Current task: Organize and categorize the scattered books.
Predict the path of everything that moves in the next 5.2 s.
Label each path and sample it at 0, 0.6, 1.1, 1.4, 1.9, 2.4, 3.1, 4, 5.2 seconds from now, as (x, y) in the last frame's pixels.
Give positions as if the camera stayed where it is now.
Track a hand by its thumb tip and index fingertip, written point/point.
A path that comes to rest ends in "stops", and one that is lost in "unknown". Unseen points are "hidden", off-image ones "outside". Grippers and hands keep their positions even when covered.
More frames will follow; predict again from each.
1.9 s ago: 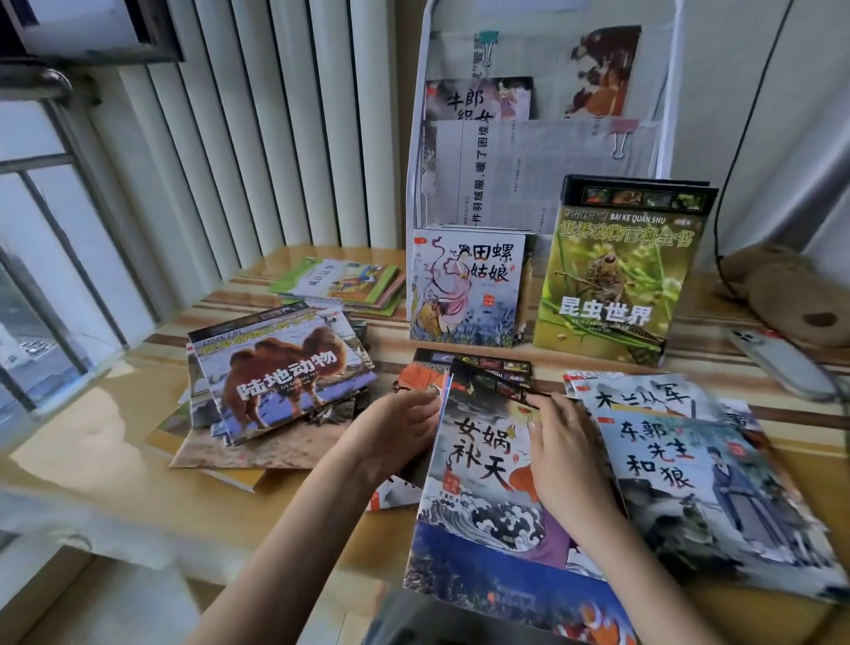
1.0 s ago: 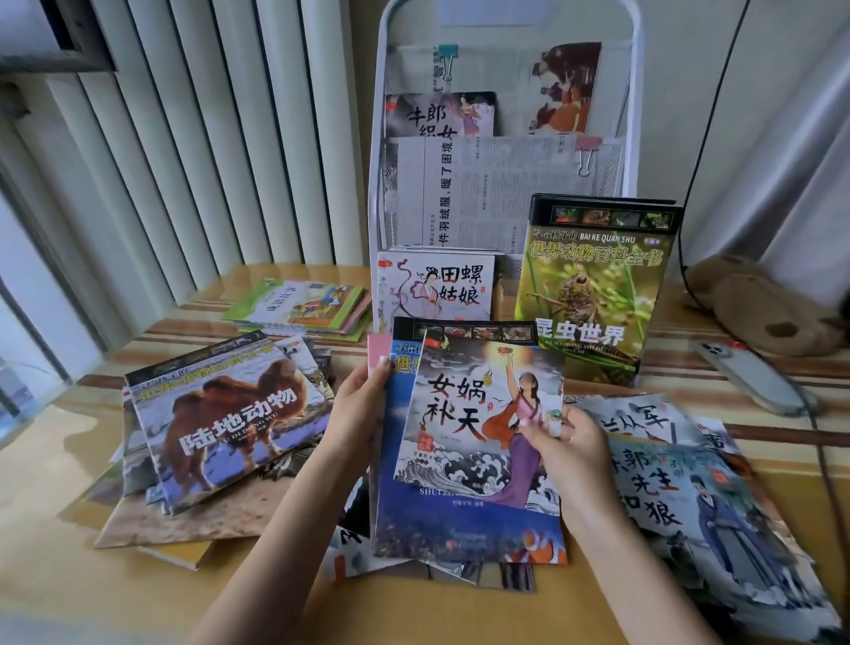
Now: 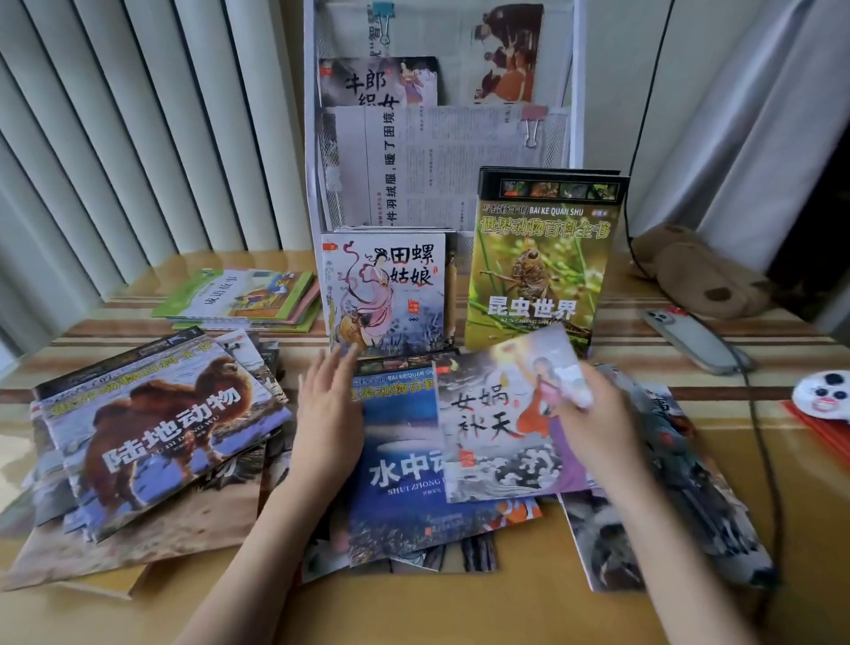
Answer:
Nüwa goddess storybook: (515, 416) (647, 469) (630, 461) (632, 464) (613, 373) (605, 377) (605, 383) (608, 376) (616, 349)
bunch of ink-painting folk tale books: (684, 485) (684, 485) (574, 443) (574, 446) (586, 278) (521, 343) (516, 360) (538, 371) (519, 328)
left hand: (348, 403)/(351, 343) (554, 433)/(515, 394) (541, 413)/(516, 382) (552, 400)/(553, 378) (517, 278)/(515, 267) (510, 305)/(531, 313) (530, 352)/(543, 365) (547, 372)/(564, 357) (529, 351)/(517, 338)
right hand: (555, 391)/(552, 367) (691, 453)/(712, 428) (680, 447)/(697, 413) (675, 442)/(687, 412) (660, 371)/(678, 347) (625, 429)/(638, 392) (635, 412)/(645, 386) (627, 402)/(624, 369) (635, 387)/(658, 359)

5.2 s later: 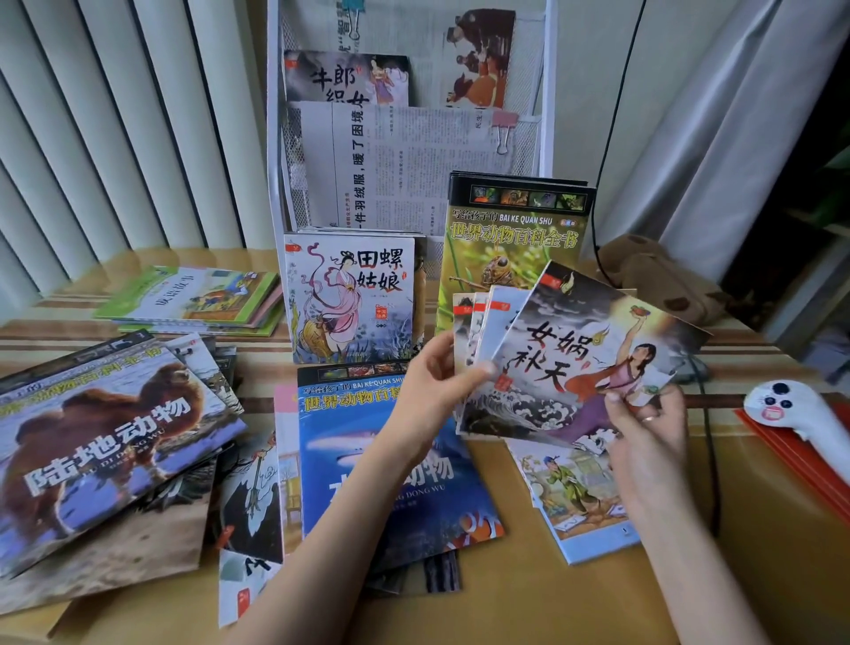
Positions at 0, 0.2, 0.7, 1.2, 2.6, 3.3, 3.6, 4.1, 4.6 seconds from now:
Nüwa goddess storybook: (584, 362) (573, 368) (546, 356) (342, 299) stops
bunch of ink-painting folk tale books: (489, 339) (478, 335) (540, 287) (344, 233) (365, 234) (365, 234) (365, 234) (365, 234) hidden
light blue idiom book: (571, 492) (571, 492) (571, 492) (571, 492) (582, 467) (541, 468) (536, 464) (524, 451) (524, 451)
Fang Zhongyong storybook with robed figures: hidden hidden hidden (632, 432) hidden (620, 448) (618, 430) (630, 374) (435, 312)
left hand: (498, 363)/(487, 348) (505, 395)/(490, 354) (479, 383)/(478, 325) (310, 336)/(255, 282) (521, 389)/(506, 381) (487, 394)/(469, 380) (473, 392)/(460, 372) (528, 398)/(532, 345) (395, 314)/(390, 322)
right hand: (602, 398)/(625, 371) (592, 391)/(616, 354) (569, 379)/(588, 346) (380, 307)/(402, 290) (579, 405)/(591, 394) (607, 403)/(619, 415) (609, 387)/(615, 395) (678, 326)/(675, 321) (477, 339)/(492, 297)

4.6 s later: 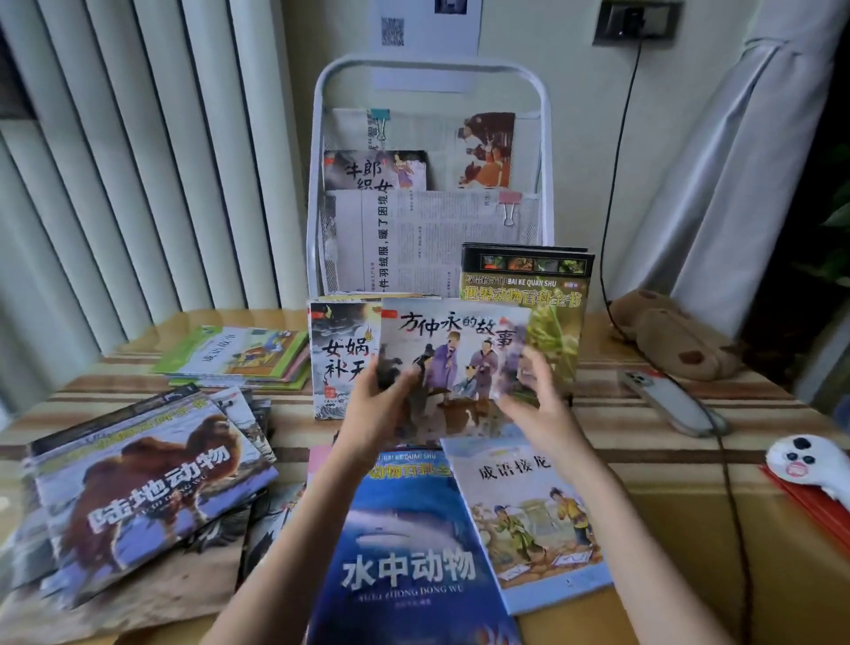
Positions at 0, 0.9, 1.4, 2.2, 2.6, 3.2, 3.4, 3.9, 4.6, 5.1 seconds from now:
blue shark encyclopedia: (405, 545) (405, 545) (405, 545) (405, 545) (405, 545) (405, 545) (405, 545) (405, 545) (393, 553) (276, 547)
light blue idiom book: (529, 516) (529, 516) (529, 516) (532, 476) (386, 374) (216, 313) (227, 345) (229, 353) stops
Fang Zhongyong storybook with robed figures: (452, 368) (389, 357) stops
camel encyclopedia: (149, 485) (149, 485) (149, 485) (149, 485) (149, 485) (149, 485) (149, 485) (173, 497) (269, 542) (208, 448)
left hand: (416, 370)/(411, 377) (362, 395)/(344, 362) (354, 381)/(336, 338) (472, 428)/(465, 413) (358, 371)/(352, 352) (198, 335)/(180, 341) (220, 361)/(174, 360) (191, 407)/(162, 389) (308, 471)/(272, 432) (182, 466)/(190, 446)
right hand: (492, 393)/(505, 354) (411, 388)/(448, 351) (451, 382)/(456, 345) (566, 409)/(578, 374) (425, 404)/(428, 388) (244, 346)/(241, 329) (266, 361)/(263, 357) (325, 399)/(317, 375) (318, 430)/(314, 371) (245, 461)/(262, 429)

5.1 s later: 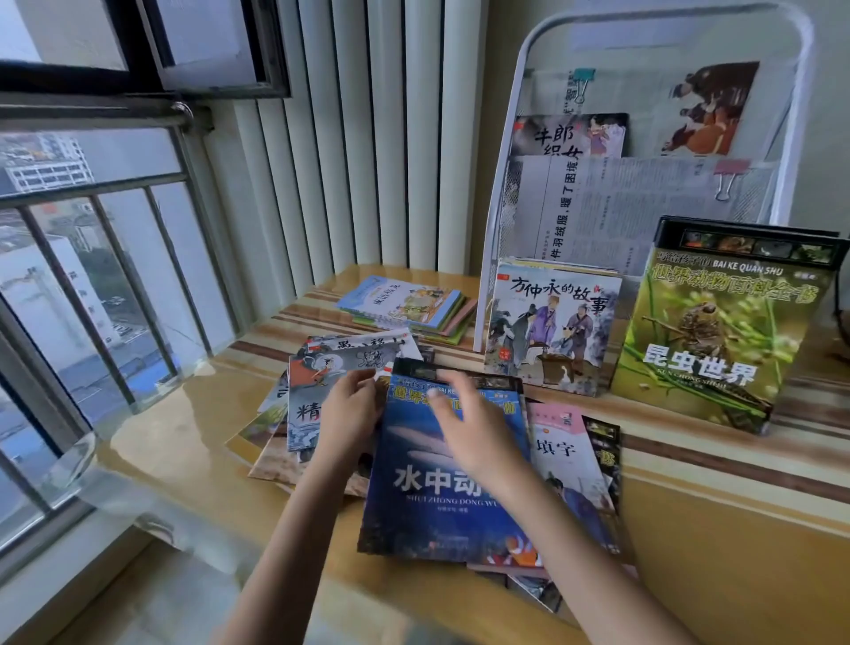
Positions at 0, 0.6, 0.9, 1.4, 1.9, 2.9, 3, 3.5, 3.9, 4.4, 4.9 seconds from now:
blue shark encyclopedia: (445, 465) (467, 467) (479, 426) (726, 328) (713, 339) (713, 331) stops
pink idiom puzzle book: (564, 479) (564, 479) (564, 479) (564, 479) (564, 479) (553, 498) (546, 498) (519, 498) (546, 423) (386, 286) (393, 286)
camel encyclopedia: (405, 370) (398, 484) (447, 299) (630, 260) hidden hidden hidden hidden hidden hidden hidden
elephant storybook: (440, 448) (440, 448) (440, 448) (440, 448) (440, 448) (396, 441) (385, 442) (358, 435) (384, 424) stops
left hand: (372, 383)/(376, 369) (442, 385)/(428, 390) (448, 344)/(442, 357) (669, 343)/(645, 308) (655, 379)/(647, 314) (523, 425)/(483, 388) (513, 422)/(474, 388) (516, 416)/(451, 378) (514, 393)/(507, 382) (358, 287)/(352, 290) (414, 305)/(367, 289)
right hand: (428, 389)/(437, 367) (485, 425)/(508, 388) (511, 401)/(553, 373) (776, 317)/(814, 304) (726, 353)/(808, 337) (535, 441)/(552, 403) (529, 434)/(543, 397) (539, 415)/(542, 430) (588, 338)/(578, 332) (416, 342)/(405, 294) (421, 317)/(421, 292)

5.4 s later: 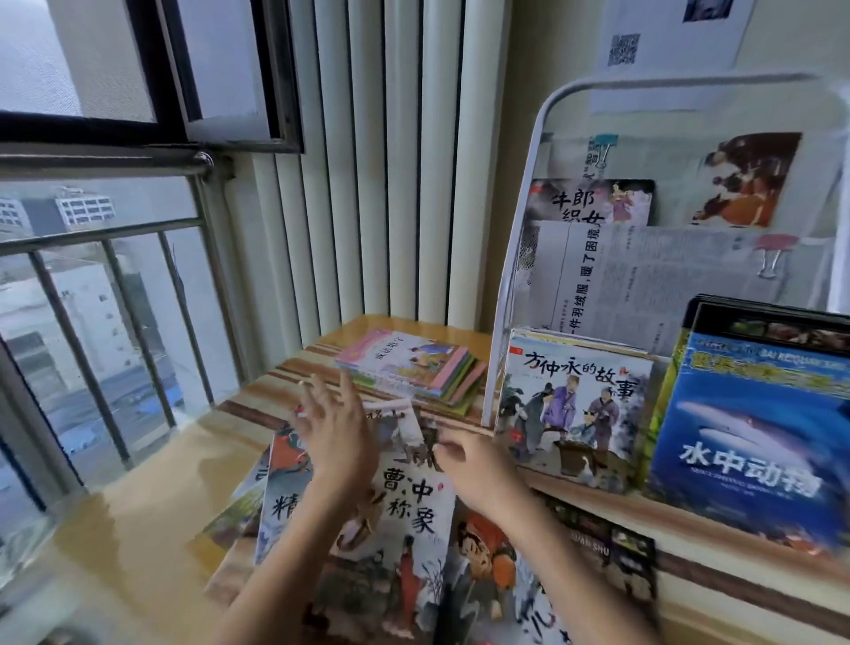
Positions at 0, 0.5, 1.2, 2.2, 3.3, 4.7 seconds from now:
elephant storybook: (385, 545) (375, 533) (431, 444) (560, 593) (576, 557) (579, 467)
pair of gray myth storybooks: (292, 479) (364, 429) (444, 318) outside (509, 623) hidden
Chenxiang storybook with orange figure: (505, 585) (505, 585) (505, 585) outside outside hidden
white Kong Rong storybook: hidden outside outside (453, 634) (474, 477) hidden
left hand: (370, 418)/(339, 372) (327, 485)/(297, 429) (379, 401)/(371, 381) (464, 583)/(452, 493) (452, 503)/(472, 507) (551, 464)/(511, 407)
right hand: (432, 443)/(435, 432) (413, 508)/(448, 451) (487, 415)/(500, 383) (584, 534)/(573, 509) (600, 496)/(636, 454) (637, 448)/(658, 428)

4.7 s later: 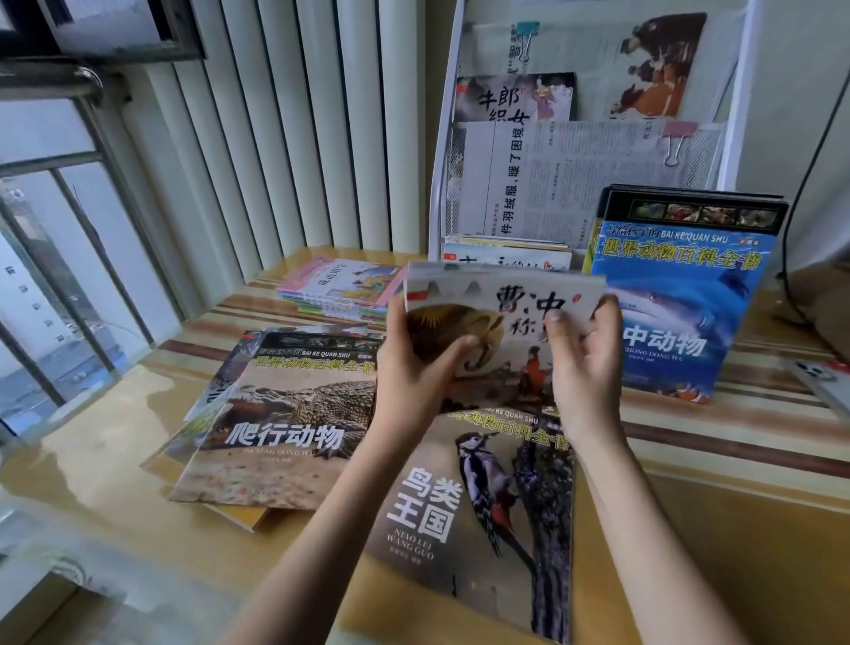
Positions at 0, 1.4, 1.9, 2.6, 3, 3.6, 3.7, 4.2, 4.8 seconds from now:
elephant storybook: (502, 343) (499, 309) stops
woodpecker encyclopedia: (478, 512) (484, 552) (354, 446) (361, 447) (384, 441) (437, 347) (451, 371) (704, 281) (676, 284)
sandy reptile encyclopedia: (292, 423) (292, 423) (292, 423) (286, 580) (331, 595) (393, 512) hidden hidden hidden
left hand: (473, 338)/(435, 291) (454, 429)/(434, 390) (306, 349)/(305, 359) (350, 417)/(312, 351) (349, 409)/(315, 378) (412, 395)/(391, 354) (426, 411)/(404, 368) (595, 340)/(566, 278) (591, 365)/(571, 300)
right hand: (547, 317)/(564, 298) (513, 418)/(524, 398) (398, 417)/(417, 387) (415, 400)/(416, 398) (442, 384)/(463, 378) (500, 332)/(542, 297) (498, 370)/(532, 337) (699, 325)/(766, 318) (676, 347)/(722, 330)

